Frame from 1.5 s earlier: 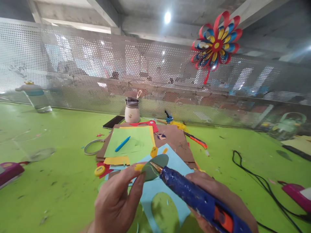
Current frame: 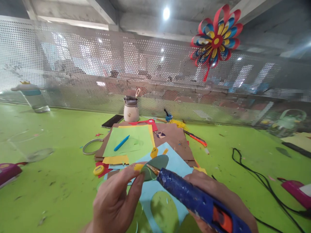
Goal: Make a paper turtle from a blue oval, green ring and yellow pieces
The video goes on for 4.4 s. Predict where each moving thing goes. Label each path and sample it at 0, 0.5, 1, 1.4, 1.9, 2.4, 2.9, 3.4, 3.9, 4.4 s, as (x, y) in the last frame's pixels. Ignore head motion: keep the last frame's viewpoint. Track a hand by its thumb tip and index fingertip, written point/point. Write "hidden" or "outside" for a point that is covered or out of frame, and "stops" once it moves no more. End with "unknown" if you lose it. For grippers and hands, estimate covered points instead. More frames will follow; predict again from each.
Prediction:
blue hot glue gun: (194, 199) (199, 193) (203, 191) (194, 159) (169, 181) stops
paper turtle (blue oval with green ring and yellow pieces): (154, 168) (153, 167) (153, 168) (147, 165) (143, 166) (145, 168) (147, 171) (148, 175) stops
left hand: (140, 177)/(143, 177) (139, 178)/(142, 176) (139, 175)/(142, 173) (136, 167)/(138, 173) (131, 169)/(133, 176) (133, 174)/(135, 178) (134, 175)/(137, 178) (136, 176)/(138, 183) (137, 173)/(139, 182) (140, 172)/(141, 179)
right hand: (188, 202)/(180, 190) (192, 199)/(186, 186) (197, 196)/(190, 181) (192, 165)/(187, 155) (188, 168)/(180, 162) (162, 167)/(159, 161) (161, 167)/(160, 169) (160, 161)/(161, 166) (168, 156)/(166, 155) (148, 166)/(157, 135)

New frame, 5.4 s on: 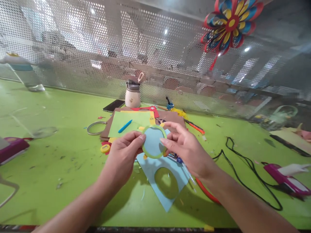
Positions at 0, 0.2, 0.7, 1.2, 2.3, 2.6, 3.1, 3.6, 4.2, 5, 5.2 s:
paper turtle (blue oval with green ring and yellow pieces): (155, 142) (154, 143) (156, 145) (157, 145) (162, 152) (164, 153) (163, 152) (164, 152) (163, 152) (160, 151) (159, 149)
left hand: (149, 136)/(149, 143) (148, 137)/(149, 145) (150, 142)/(151, 149) (150, 145)/(151, 150) (156, 150)/(158, 158) (156, 151)/(158, 159) (157, 149)/(158, 157) (157, 150)/(158, 156) (156, 147)/(156, 152) (153, 143)/(152, 150) (154, 141)/(151, 149)
right hand: (161, 139)/(163, 126) (157, 138)/(162, 123) (161, 131)/(167, 121) (166, 130)/(165, 129) (157, 141)/(162, 122) (160, 139)/(163, 123) (165, 135)/(163, 123) (169, 130)/(165, 123) (170, 129)/(166, 122) (180, 123)/(174, 118) (175, 128)/(172, 121)

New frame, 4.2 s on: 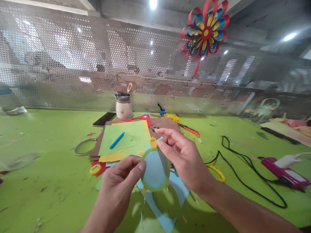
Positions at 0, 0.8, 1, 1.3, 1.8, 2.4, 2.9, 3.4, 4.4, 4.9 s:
paper turtle (blue oval with green ring and yellow pieces): (155, 168) (153, 166) (152, 165) (152, 166) (153, 175) (159, 184) (158, 173) (160, 177) (161, 181) (162, 184)
left hand: (148, 163)/(148, 169) (144, 159)/(145, 166) (145, 157)/(143, 166) (145, 158)/(142, 167) (148, 156)/(146, 161) (155, 164)/(151, 172) (153, 158)/(150, 168) (154, 164)/(153, 167) (155, 163)/(150, 173) (130, 142)/(133, 158)
right hand: (160, 143)/(155, 134) (170, 134)/(164, 128) (165, 141)/(163, 131) (157, 153)/(161, 135) (157, 160)/(155, 142) (159, 168)/(154, 148) (162, 165)/(161, 155) (163, 167)/(160, 150) (163, 173)/(157, 153) (164, 174)/(158, 154)

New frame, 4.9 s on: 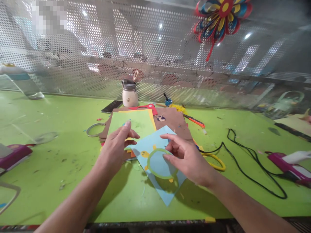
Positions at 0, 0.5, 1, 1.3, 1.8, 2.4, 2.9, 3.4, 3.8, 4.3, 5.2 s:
paper turtle (blue oval with green ring and yellow pieces): (162, 164) (160, 169) (159, 172) (162, 167) (165, 156) (162, 156) (163, 160) (162, 160) (159, 157) (159, 157) (164, 150)
left hand: (133, 124)/(136, 139) (160, 150)/(156, 155) (137, 126)/(137, 129) (123, 120)/(122, 132) (166, 149)/(168, 151) (162, 142)/(158, 149) (160, 143)/(158, 151) (162, 146)/(155, 150) (160, 142)/(153, 148) (155, 141)/(154, 147) (159, 148)/(157, 136)
right hand: (165, 156)/(160, 138) (162, 161)/(155, 141) (162, 164)/(155, 142) (163, 160)/(159, 138) (168, 149)/(167, 130) (169, 145)/(166, 133) (165, 148)/(165, 134) (170, 141)/(166, 136) (165, 152)/(165, 138) (166, 150)/(166, 139) (172, 143)/(171, 134)

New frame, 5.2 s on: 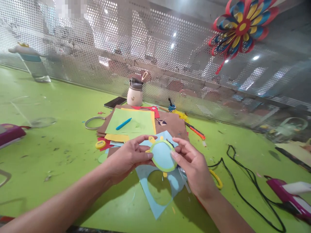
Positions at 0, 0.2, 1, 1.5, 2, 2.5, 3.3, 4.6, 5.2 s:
paper turtle (blue oval with green ring and yellow pieces): (163, 156) (164, 157) (162, 167) (162, 170) (160, 169) (156, 165) (148, 164) (148, 170) (152, 174)
left hand: (158, 154)/(157, 140) (160, 155)/(158, 142) (165, 155)/(161, 161) (165, 155)/(159, 161) (163, 154)/(156, 159) (161, 149)/(153, 155) (156, 149)/(150, 151) (158, 155)/(152, 155) (161, 162)/(155, 160)
right hand: (173, 151)/(173, 140) (172, 150)/(172, 139) (166, 155)/(167, 143) (165, 159)/(164, 147) (166, 159)/(164, 148) (170, 155)/(169, 145) (171, 154)/(172, 159) (155, 166)/(157, 173) (159, 164)/(160, 174)

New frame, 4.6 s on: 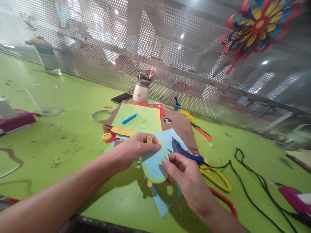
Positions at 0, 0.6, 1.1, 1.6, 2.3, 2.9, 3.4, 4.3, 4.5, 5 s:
blue hot glue gun: (184, 153) (184, 153) (184, 153) (184, 153) (184, 153) (184, 153) (184, 153) (182, 153) (201, 142) (204, 160)
paper turtle (blue oval with green ring and yellow pieces): (155, 164) (159, 168) (159, 168) (161, 166) (161, 164) (161, 160) (159, 158) (153, 155) (152, 152) (155, 157)
left hand: (166, 149)/(159, 149) (170, 156)/(162, 154) (171, 156)/(162, 157) (163, 137)/(160, 150) (173, 150)/(163, 156) (167, 145)/(159, 152) (168, 143)/(156, 149) (163, 142)/(154, 143) (162, 138)/(152, 142) (164, 146)/(155, 146)
right hand: (162, 160)/(163, 168) (167, 158)/(167, 169) (168, 157)/(169, 171) (168, 156)/(169, 169) (168, 156)/(169, 168) (181, 148)/(176, 157) (193, 140)/(188, 146) (190, 159)/(182, 155) (199, 153)/(193, 142) (211, 178)/(201, 162)

